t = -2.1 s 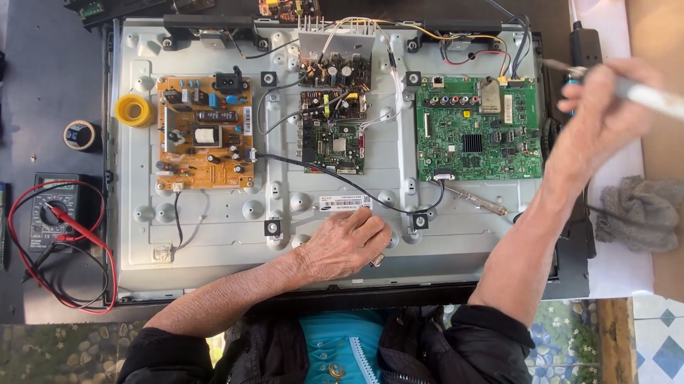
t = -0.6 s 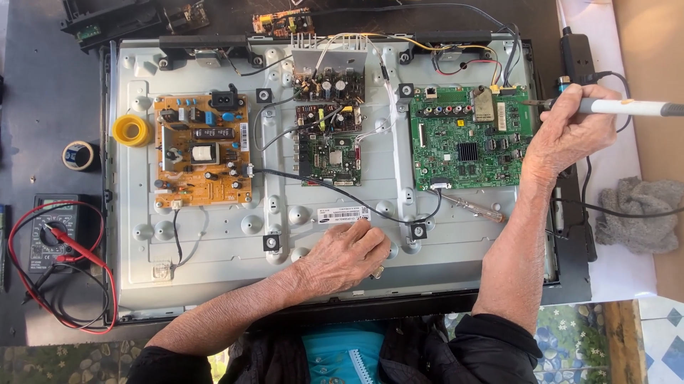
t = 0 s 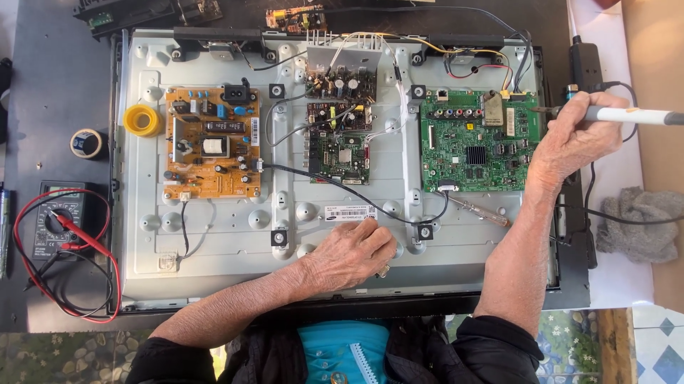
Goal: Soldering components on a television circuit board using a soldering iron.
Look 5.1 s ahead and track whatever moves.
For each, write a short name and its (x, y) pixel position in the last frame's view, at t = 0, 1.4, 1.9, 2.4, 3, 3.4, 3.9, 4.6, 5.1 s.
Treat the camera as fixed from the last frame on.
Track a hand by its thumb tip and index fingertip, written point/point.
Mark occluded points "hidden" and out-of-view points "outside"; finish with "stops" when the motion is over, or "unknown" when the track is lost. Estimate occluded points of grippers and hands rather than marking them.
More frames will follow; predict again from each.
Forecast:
white and grey soldering iron: (611, 114) hidden hidden (492, 93) (427, 134) (409, 131) (402, 139) (400, 140) (401, 146)
left hand: (382, 246)/(384, 242) (377, 252)/(377, 252) (373, 244)/(374, 249) (370, 239)/(372, 250) (304, 178)/(301, 156) (318, 176)/(301, 138) stops

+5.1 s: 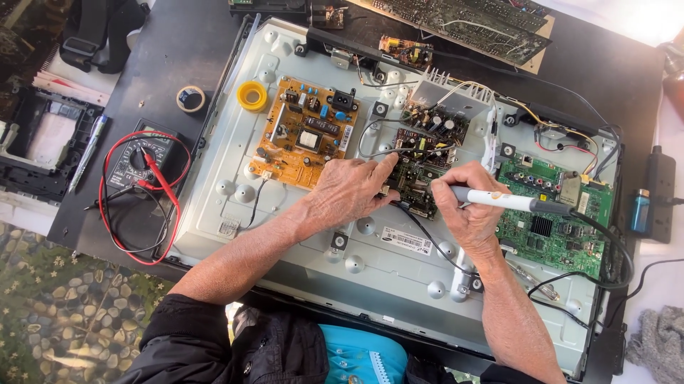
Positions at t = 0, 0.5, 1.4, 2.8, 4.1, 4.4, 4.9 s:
left hand: (394, 193)/(396, 156) (392, 191)/(396, 156) (393, 192)/(396, 156) (392, 191)/(396, 156) (389, 192)/(395, 157) (382, 195)/(394, 157) (376, 197)/(393, 156)

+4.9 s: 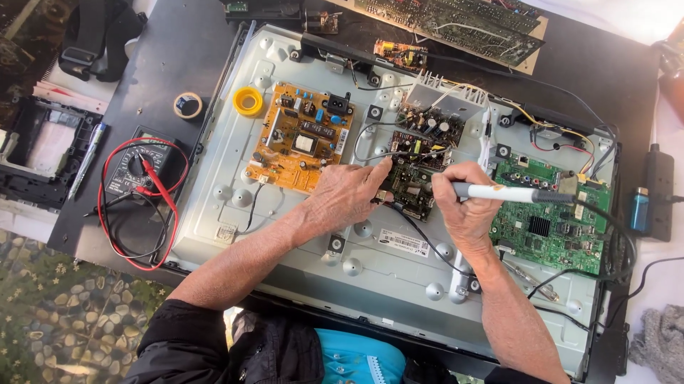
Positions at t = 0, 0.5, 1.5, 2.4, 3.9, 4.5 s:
white and grey soldering iron: (488, 192) (491, 199) (501, 201) (379, 163) (368, 219) (379, 178)
left hand: (372, 202)/(388, 161) (371, 201)/(386, 162) (390, 201)/(385, 164) (300, 138)/(302, 130) (306, 163)/(307, 147) (306, 163)/(307, 146)
right hand: (436, 174)/(440, 182) (436, 174)/(442, 183) (438, 182)/(447, 181) (338, 154)/(341, 137) (335, 191)/(328, 184) (339, 171)/(343, 162)

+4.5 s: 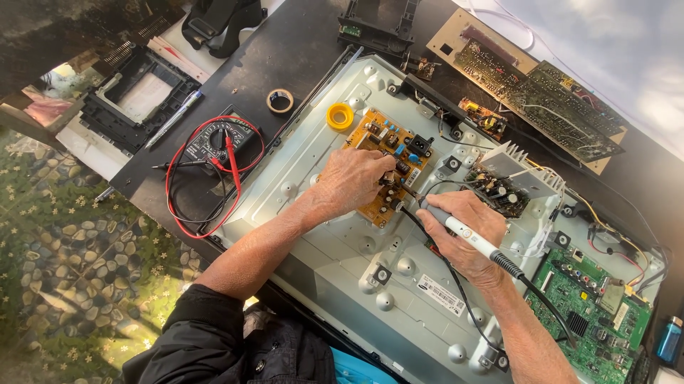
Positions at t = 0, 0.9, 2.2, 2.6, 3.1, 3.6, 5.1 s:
white and grey soldering iron: (460, 228) (468, 229) (462, 218) (468, 207) (463, 206) (488, 169) (450, 163)
right hand: (420, 208)/(429, 202) (422, 211)/(437, 203) (414, 203)/(428, 193) (419, 193)/(433, 182) (413, 193)/(426, 183) (437, 154)/(448, 148) (408, 152)/(421, 145)

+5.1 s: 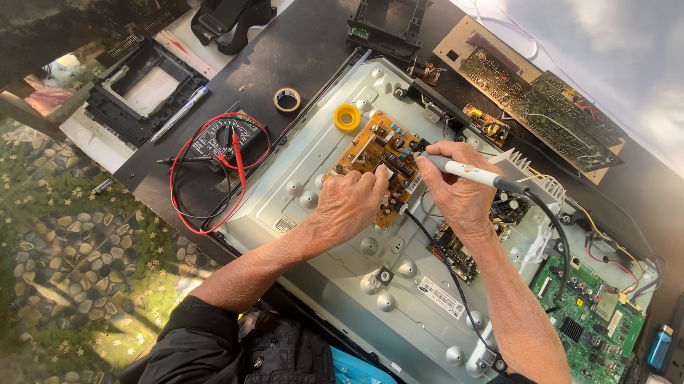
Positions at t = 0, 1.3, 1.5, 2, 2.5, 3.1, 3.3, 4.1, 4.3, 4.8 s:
white and grey soldering iron: (460, 169) (460, 147) (466, 152) (445, 159) (447, 153) (443, 164) (435, 168) (442, 175) (441, 180) (435, 184)
left hand: (379, 186)/(382, 167) (379, 187)/(381, 169) (378, 187)/(381, 168) (380, 186)/(382, 168) (380, 187)/(382, 167) (379, 186)/(381, 167) (378, 186)/(381, 166) (356, 173)/(369, 158) (349, 159)/(359, 151) (344, 174)/(352, 162)
right hand: (418, 156)/(431, 150) (417, 137)/(429, 128) (420, 139)/(432, 132) (403, 149)/(414, 142) (404, 144)/(415, 136) (402, 153)/(414, 146) (395, 153)/(406, 142) (407, 151)/(405, 157) (404, 155)/(403, 162) (397, 159)/(398, 165)

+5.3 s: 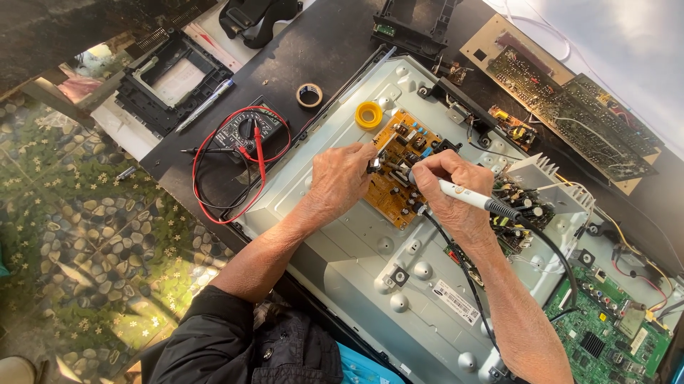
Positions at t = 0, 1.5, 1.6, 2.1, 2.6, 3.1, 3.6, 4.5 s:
white and grey soldering iron: (451, 189) (448, 192) (447, 193) (442, 196) (440, 197) (443, 197) (442, 199) (441, 203)
right hand: (414, 163)/(416, 168) (407, 168)/(410, 174) (407, 169)/(409, 174) (401, 172)/(405, 174) (400, 171)/(404, 175) (402, 173)/(406, 177) (402, 174)/(404, 180) (403, 174)/(406, 183)

